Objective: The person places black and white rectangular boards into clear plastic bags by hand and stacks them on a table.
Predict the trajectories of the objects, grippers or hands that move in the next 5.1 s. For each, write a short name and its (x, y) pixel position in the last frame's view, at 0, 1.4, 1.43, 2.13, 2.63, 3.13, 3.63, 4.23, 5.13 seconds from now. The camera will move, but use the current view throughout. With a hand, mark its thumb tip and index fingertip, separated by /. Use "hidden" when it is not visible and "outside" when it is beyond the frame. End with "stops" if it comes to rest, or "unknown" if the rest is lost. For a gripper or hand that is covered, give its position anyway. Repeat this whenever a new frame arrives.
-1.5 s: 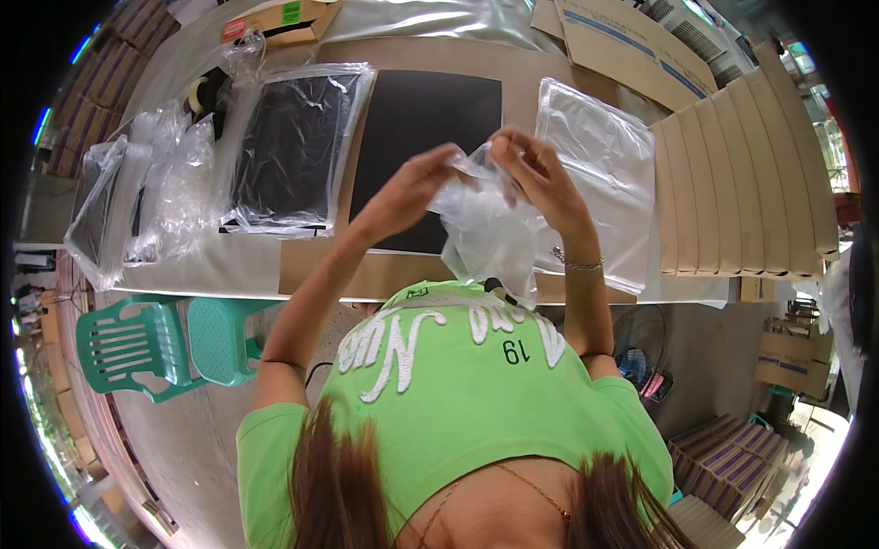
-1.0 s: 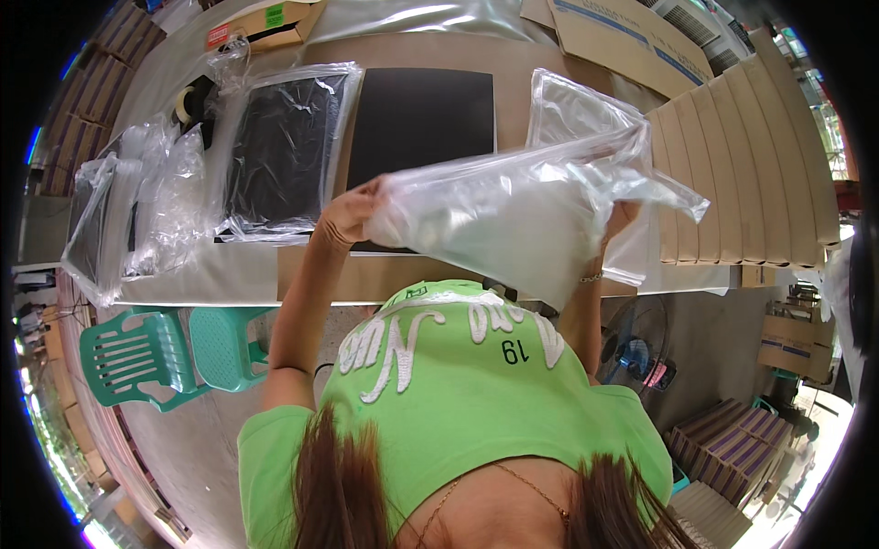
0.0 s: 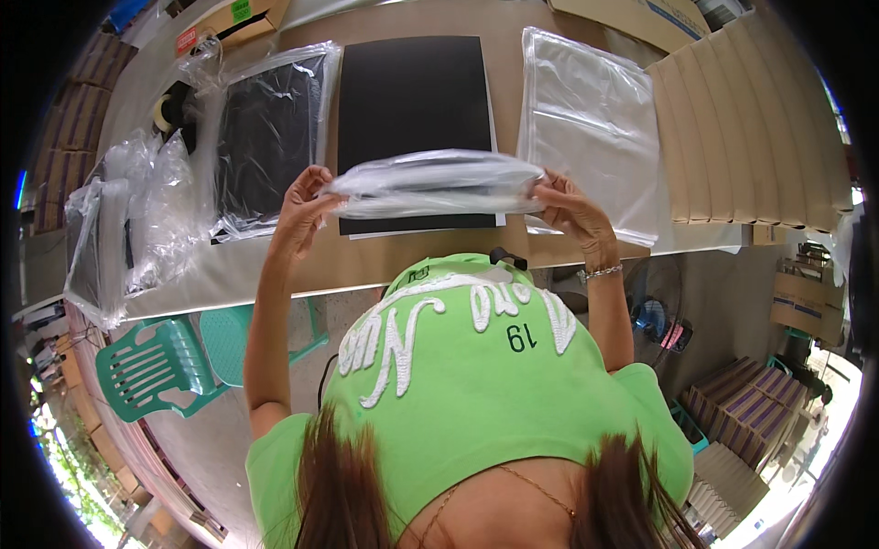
clear plastic bag: (434, 184) (453, 304) (457, 323) (468, 457) (457, 446) (405, 359) (405, 390) (407, 386) (421, 365)
black and white board: (416, 124) (447, 193) (449, 204) (453, 352) (446, 337) (394, 307) (395, 334) (403, 341) (431, 361)
left hand: (339, 202)/(330, 182) (194, 298)/(156, 230) (188, 301)/(145, 241) (241, 491)/(247, 474) (231, 429)/(211, 336) (237, 365)/(206, 269) (258, 415)/(231, 285) (263, 431)/(230, 273) (283, 423)/(323, 281)
right hand: (544, 194)/(537, 185) (711, 222)/(729, 187) (721, 230)/(738, 194) (692, 377)/(696, 349) (708, 372)/(707, 384) (691, 323)/(704, 287) (668, 336)/(694, 287) (677, 350)/(691, 296) (654, 326)/(616, 254)

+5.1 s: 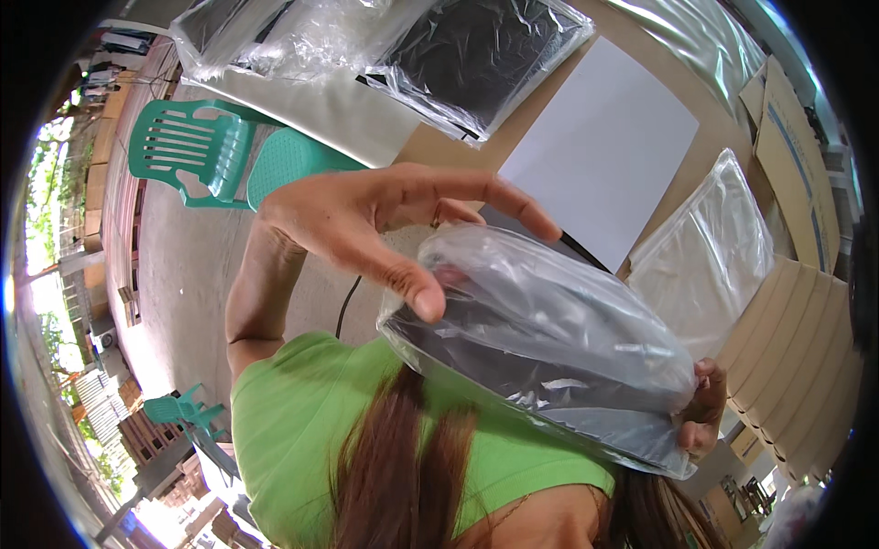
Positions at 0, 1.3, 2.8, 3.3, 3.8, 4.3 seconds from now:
clear plastic bag: (547, 343) (569, 368) (497, 339) (504, 339) (511, 335) (607, 123)
black and white board: (543, 343) (578, 357) (499, 337) (505, 337) (512, 333) (607, 123)
left hand: (443, 320)/(544, 213) (446, 218)/(464, 174) (479, 192)/(481, 182) (471, 188)/(471, 179) (487, 201)/(501, 185) (495, 170)/(489, 167)
right hand: (694, 432)/(697, 365) (662, 400)/(666, 336) (612, 283)/(617, 275) (623, 292)/(629, 282) (616, 297)/(625, 281) (609, 269)/(613, 263)

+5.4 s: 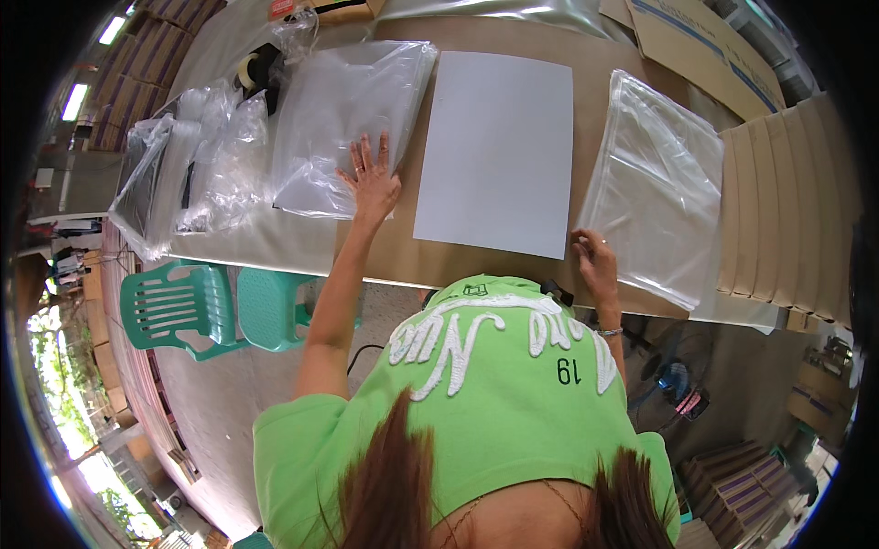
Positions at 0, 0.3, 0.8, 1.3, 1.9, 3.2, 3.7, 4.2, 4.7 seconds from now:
clear plastic bag: (657, 189) (657, 189) (686, 209) (690, 227) (605, 253) (556, 273) (547, 351) (718, 318) (607, 223)
left hand: (398, 170)/(385, 133) (394, 161)/(380, 129) (436, 153)/(410, 118) (520, 198)/(519, 149) (521, 196)/(544, 190) (482, 159)/(481, 155) (544, 221)/(554, 218) (496, 225)/(531, 221) (389, 120)/(449, 120)
right hand: (579, 247)/(579, 234) (602, 224)/(603, 215) (630, 200)/(632, 203) (647, 183)/(643, 200) (619, 150)/(638, 104) (711, 231)/(693, 212) (589, 219)/(582, 225) (687, 199)/(658, 173) (655, 248)/(625, 235)

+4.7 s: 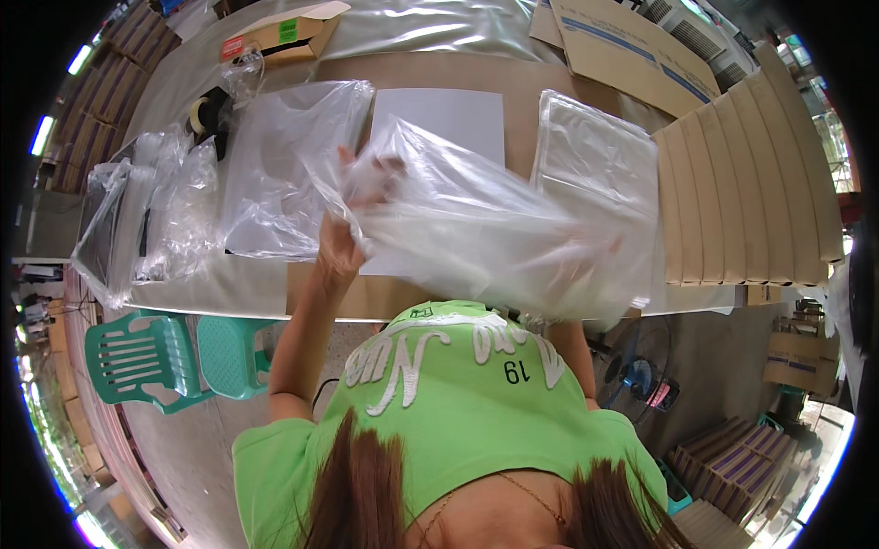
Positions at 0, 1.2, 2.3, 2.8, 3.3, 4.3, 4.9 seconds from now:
clear plastic bag: (474, 226) (441, 288) (433, 294) (434, 300) (422, 424) (457, 339) (475, 375)
black and white board: (442, 130) (442, 130) (435, 192) (431, 223) (430, 340) (452, 324) (487, 335)
left hand: (329, 161)/(383, 158) (351, 290)/(358, 273) (347, 300)/(358, 254) (283, 286)/(272, 249) (216, 402)/(182, 344) (215, 330)/(222, 245) (250, 385)/(271, 326)
right hand: (591, 254)/(560, 247) (533, 290)/(530, 260) (526, 298)/(519, 261) (624, 271)/(625, 239) (660, 362)/(696, 301) (652, 324)/(638, 272) (612, 349)/(588, 308)

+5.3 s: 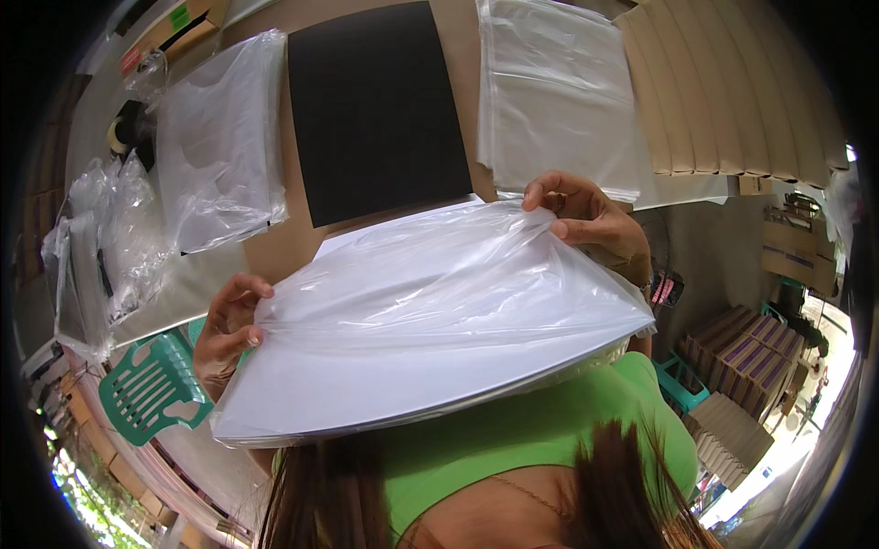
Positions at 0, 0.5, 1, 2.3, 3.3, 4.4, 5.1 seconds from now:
clear plastic bag: (433, 323) (452, 313) (436, 320) (427, 323) (427, 325) (421, 290) (229, 104)
black and white board: (426, 323) (458, 313) (440, 320) (423, 324) (423, 325) (419, 292) (222, 109)
left hand: (258, 335)/(265, 283) (309, 303)/(302, 248) (306, 269)/(309, 234) (312, 245)/(310, 233) (322, 264)/(320, 244) (343, 243)/(347, 231) (194, 202)/(181, 182)
right hand: (563, 237)/(529, 204) (537, 219)/(501, 165) (519, 216)/(494, 180) (503, 202)/(498, 165) (492, 228)/(482, 206) (478, 208)/(474, 196) (414, 153)/(405, 129)

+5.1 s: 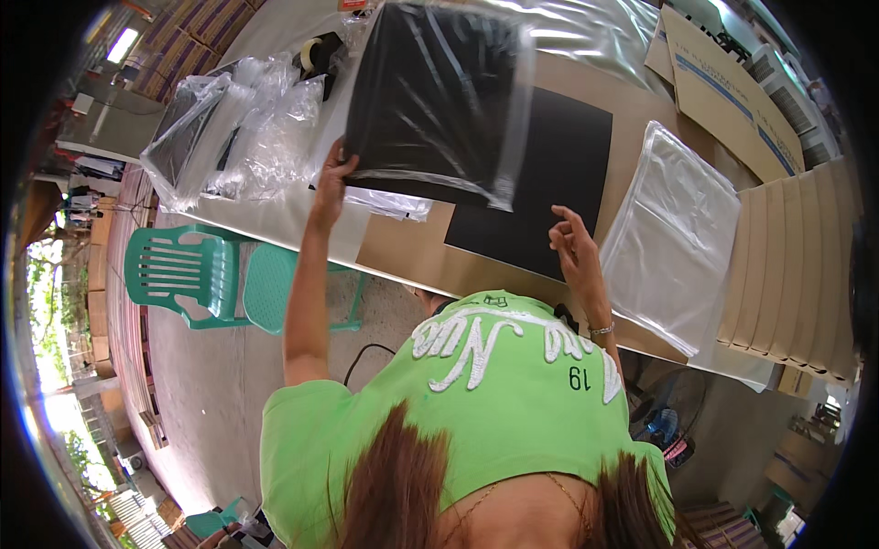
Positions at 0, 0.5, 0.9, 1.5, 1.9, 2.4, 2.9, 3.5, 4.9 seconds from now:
clear plastic bag: (437, 104) (400, 132) (407, 125) stops
black and white board: (433, 104) (398, 131) (404, 124) stops
clear plastic bag: (670, 236) (670, 236) (670, 236) (670, 236) (670, 236) (671, 243) (683, 237) (629, 213) (601, 265)
left hand: (357, 157)/(354, 134) (319, 165)/(318, 149) (409, 146)/(399, 122) (441, 155)/(444, 129) (482, 149)/(481, 125) (529, 188)/(534, 165) (587, 231)/(599, 225) (592, 220)/(585, 197) (573, 226)/(574, 227)
right hand: (555, 233)/(558, 211) (593, 263)/(593, 243) (594, 263)/(593, 245) (645, 243)/(650, 243) (639, 239)/(647, 244) (639, 237)/(645, 248) (682, 206)/(669, 202) (655, 202)/(693, 156) (622, 233)/(625, 197)

